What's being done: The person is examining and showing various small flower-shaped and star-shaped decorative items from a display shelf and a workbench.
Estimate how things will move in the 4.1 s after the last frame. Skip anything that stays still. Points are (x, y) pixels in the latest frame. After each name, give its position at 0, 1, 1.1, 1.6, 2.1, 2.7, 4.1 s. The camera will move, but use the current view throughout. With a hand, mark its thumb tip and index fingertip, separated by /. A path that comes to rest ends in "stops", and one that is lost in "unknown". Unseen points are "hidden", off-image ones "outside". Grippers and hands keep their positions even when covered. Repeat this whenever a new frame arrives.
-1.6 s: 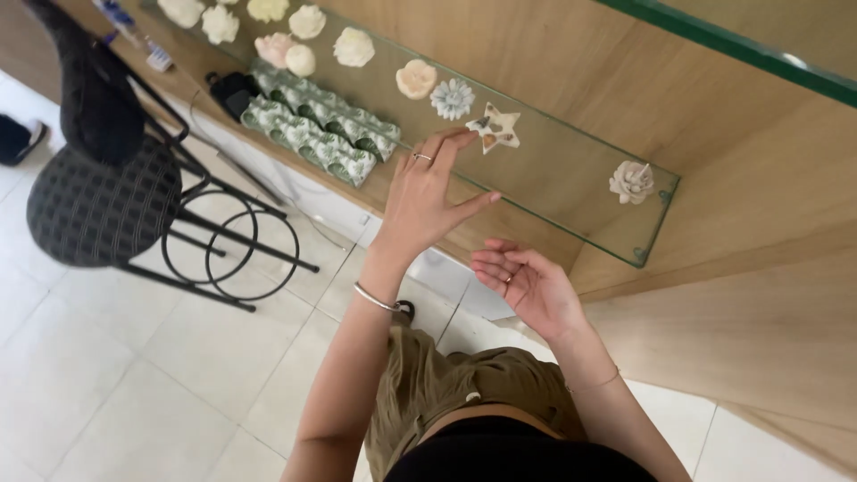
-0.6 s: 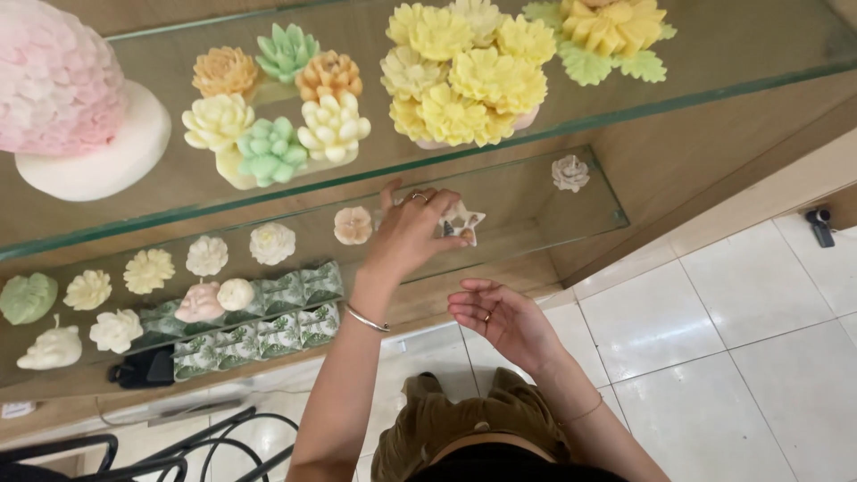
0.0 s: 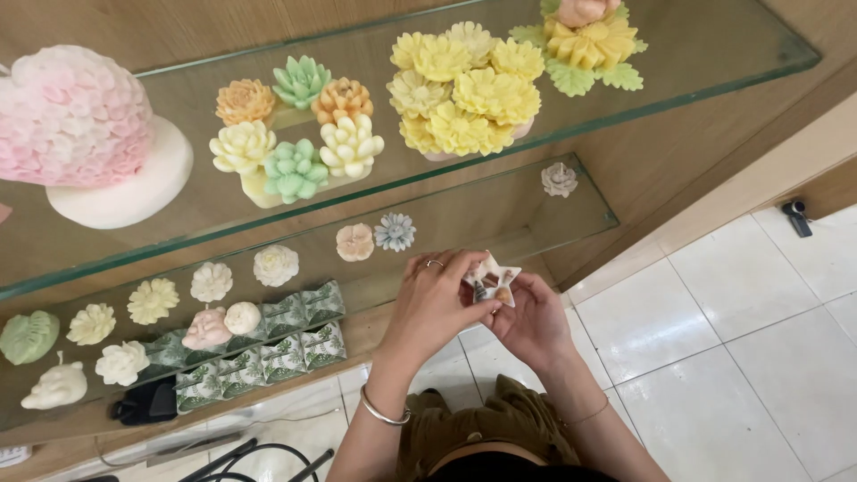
white star-shaped candle with seashells: (491, 281) (737, 345) (787, 366) outside outside outside outside
left hand: (497, 307)/(484, 257) (729, 389)/(726, 297) (774, 401)/(782, 326) outside outside outside outside
right hand: (521, 274)/(495, 272) (786, 367)/(742, 316) (835, 392)/(797, 337) outside outside outside outside

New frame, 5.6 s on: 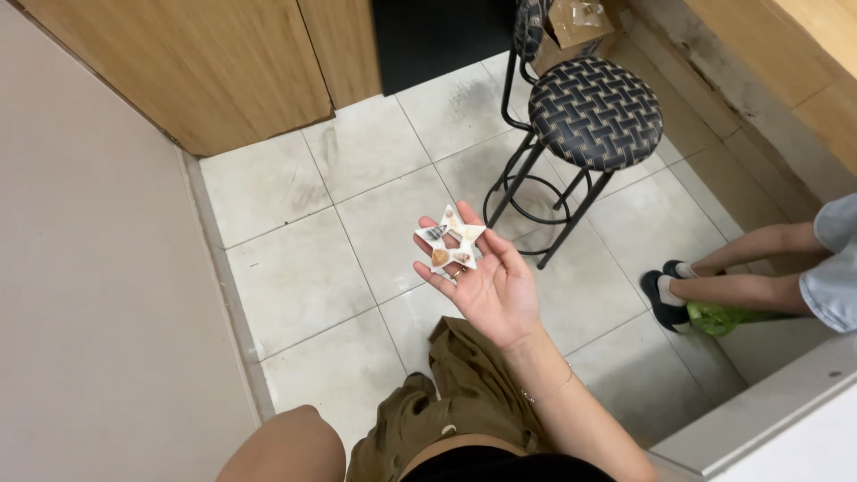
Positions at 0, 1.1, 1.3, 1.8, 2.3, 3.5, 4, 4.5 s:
white star-shaped candle with seashells: (450, 240) outside outside outside outside outside outside outside
right hand: (490, 234)/(459, 202) outside outside outside outside outside outside outside

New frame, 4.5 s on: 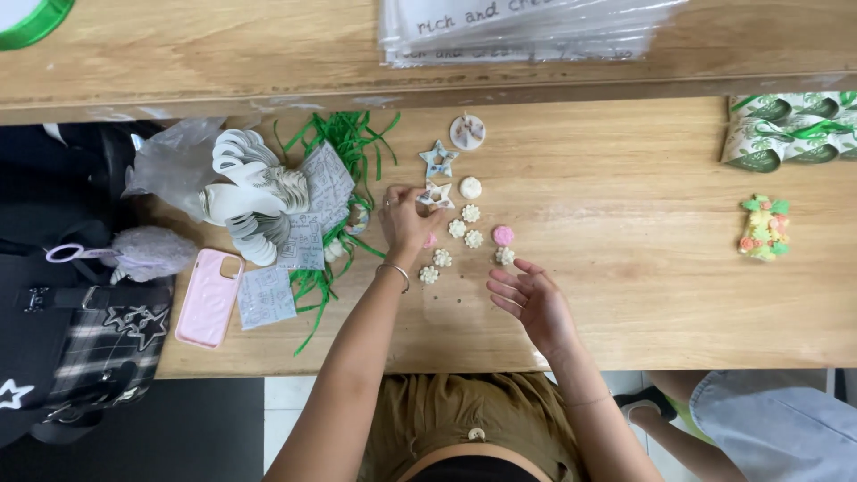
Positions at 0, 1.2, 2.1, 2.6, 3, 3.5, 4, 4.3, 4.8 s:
left hand: (444, 211)/(425, 194) (357, 312)/(364, 304) outside outside outside outside outside outside outside
right hand: (527, 275)/(515, 261) (457, 263)/(439, 264) outside outside outside outside outside outside outside

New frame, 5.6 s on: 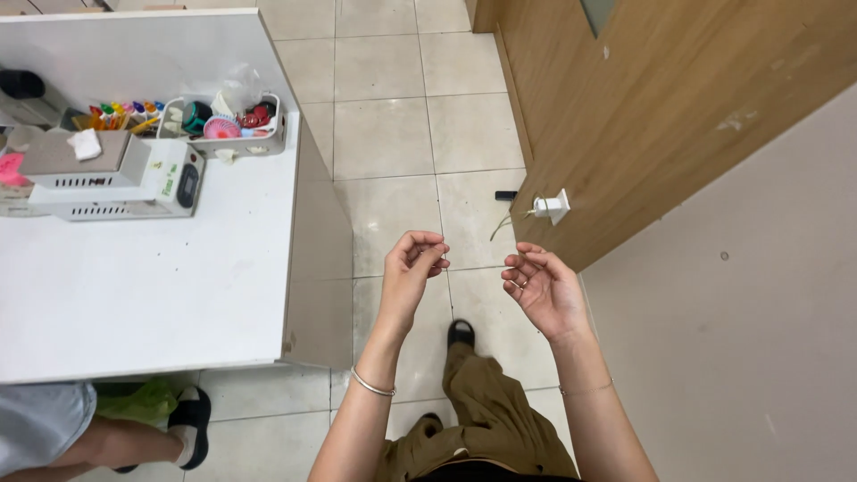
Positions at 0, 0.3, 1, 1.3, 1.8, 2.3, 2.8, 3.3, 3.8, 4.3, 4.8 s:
left hand: (437, 247)/(440, 243) (426, 122)/(421, 117) outside outside outside outside outside outside outside outside outside
right hand: (535, 254)/(523, 249) (502, 118)/(493, 115) outside outside outside outside outside outside outside outside outside

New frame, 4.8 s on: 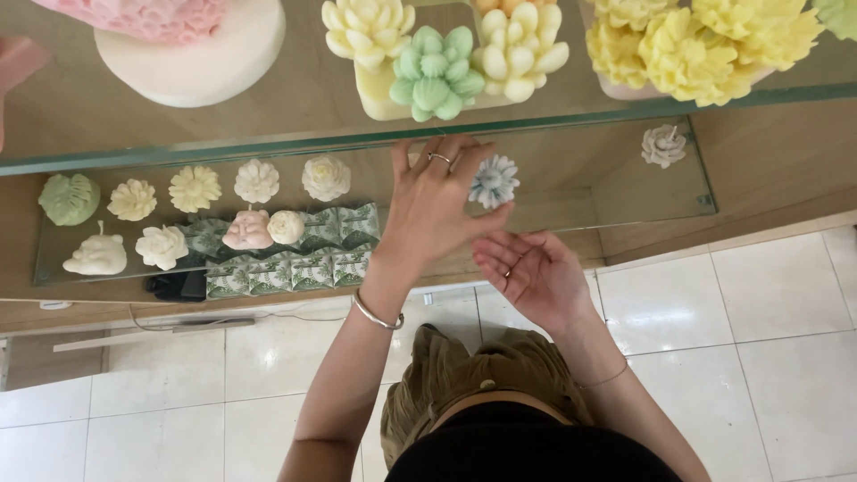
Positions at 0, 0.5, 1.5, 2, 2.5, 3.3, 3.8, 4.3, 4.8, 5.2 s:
pale blue daisy-shaped candle: (493, 181) (535, 230) (604, 251) (790, 348) outside outside outside outside outside outside
left hand: (503, 210)/(486, 154) (548, 264)/(529, 196) (617, 291)/(595, 202) (804, 390)/(790, 299) outside outside outside outside outside outside
right hand: (527, 233)/(492, 234) (576, 225)/(533, 191) (648, 250)/(601, 210) (835, 353)/(784, 305) outside outside outside outside outside outside

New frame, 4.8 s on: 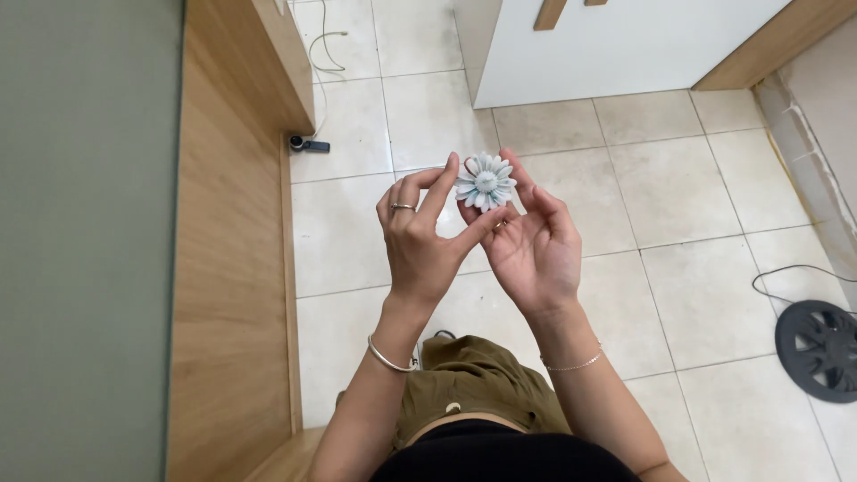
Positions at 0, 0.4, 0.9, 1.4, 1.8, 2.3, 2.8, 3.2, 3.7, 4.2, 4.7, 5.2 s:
pale blue daisy-shaped candle: (485, 182) outside outside outside outside outside outside outside outside outside outside outside
left hand: (501, 216)/(453, 159) (477, 21)/outside outside outside outside outside outside outside outside outside outside outside
right hand: (540, 189)/(504, 153) (513, 4)/outside outside outside outside outside outside outside outside outside outside outside

